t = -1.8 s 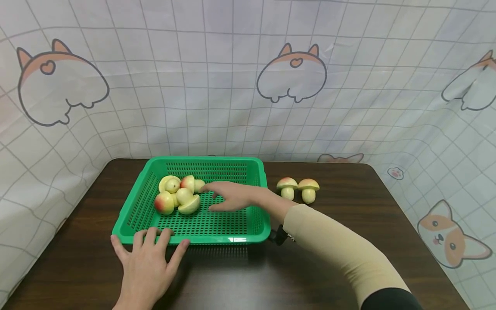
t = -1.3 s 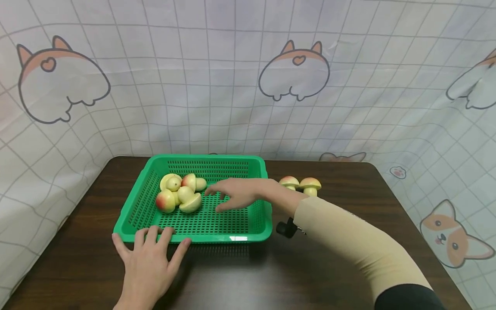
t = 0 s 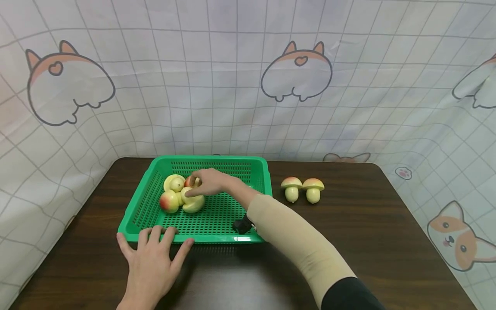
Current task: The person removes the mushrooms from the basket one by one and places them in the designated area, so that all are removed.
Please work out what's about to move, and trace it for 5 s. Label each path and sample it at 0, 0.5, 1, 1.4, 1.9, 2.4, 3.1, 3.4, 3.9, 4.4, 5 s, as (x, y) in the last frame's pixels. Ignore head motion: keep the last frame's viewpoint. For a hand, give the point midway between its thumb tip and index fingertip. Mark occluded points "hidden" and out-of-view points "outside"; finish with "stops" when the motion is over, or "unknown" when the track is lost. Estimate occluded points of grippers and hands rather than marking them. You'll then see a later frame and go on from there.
yellow toy mushroom with reddish cap: (192, 201) (192, 204) (193, 208) (196, 207) (195, 202) (199, 193) (205, 184) (208, 185) (210, 180) (220, 176) (239, 176)
right hand: (190, 190) (189, 198) (192, 204) (195, 206) (199, 202) (201, 191) (202, 177) (201, 176) (203, 173) (213, 169) (230, 169)

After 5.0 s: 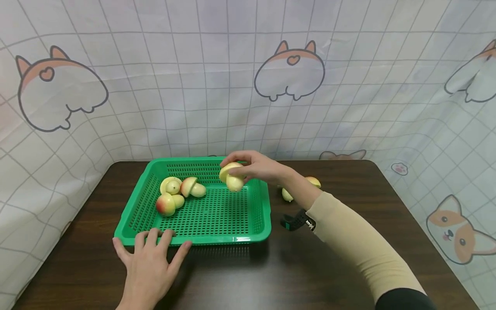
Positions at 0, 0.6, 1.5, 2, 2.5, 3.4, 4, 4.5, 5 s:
yellow toy mushroom with reddish cap: (233, 177) (253, 179) (273, 180) (287, 182) (304, 182) (326, 184) (334, 188) stops
right hand: (225, 170) (244, 173) (266, 172) (280, 174) (296, 173) (317, 176) (326, 179) stops

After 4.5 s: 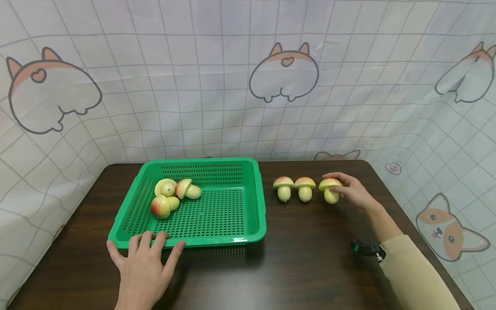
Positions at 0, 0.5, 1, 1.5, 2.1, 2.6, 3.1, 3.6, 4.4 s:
right hand: (322, 181) (321, 183) (319, 182) (319, 181) (322, 182) (321, 181) (322, 182) (325, 179) (330, 169)

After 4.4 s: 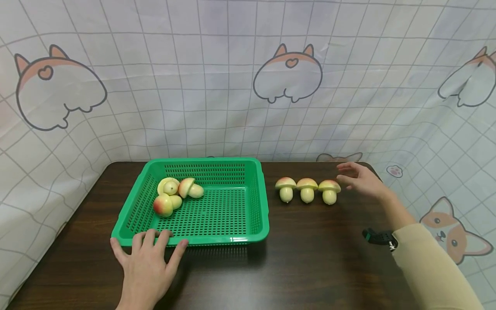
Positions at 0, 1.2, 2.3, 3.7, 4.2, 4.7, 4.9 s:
right hand: (333, 171) (302, 159) (255, 149) (198, 168) (189, 179) (187, 186) (186, 189)

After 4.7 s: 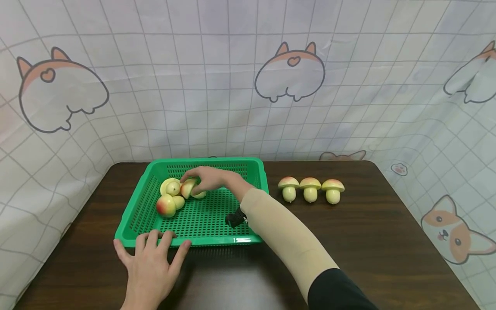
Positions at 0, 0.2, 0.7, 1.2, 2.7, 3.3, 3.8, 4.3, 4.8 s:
yellow toy mushroom with reddish cap: (193, 189) (192, 191) (194, 193) (197, 196) (199, 182) (202, 175) (211, 173) (222, 174) (239, 175)
right hand: (189, 187) (188, 189) (188, 193) (190, 192) (192, 177) (195, 170) (202, 168) (215, 169) (231, 170)

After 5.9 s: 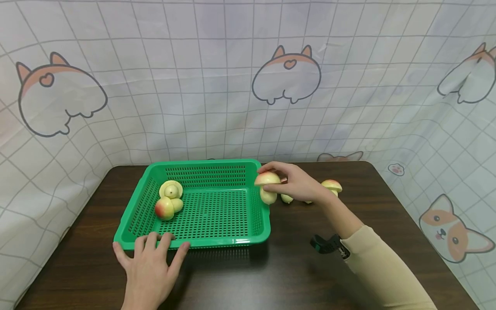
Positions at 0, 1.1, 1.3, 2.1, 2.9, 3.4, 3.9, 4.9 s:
yellow toy mushroom with reddish cap: (268, 187) (292, 204) (295, 207) (295, 215) (301, 216) (304, 216) (304, 216) (297, 214)
right hand: (260, 180) (285, 196) (286, 199) (286, 206) (296, 206) (299, 207) (302, 207) (293, 205)

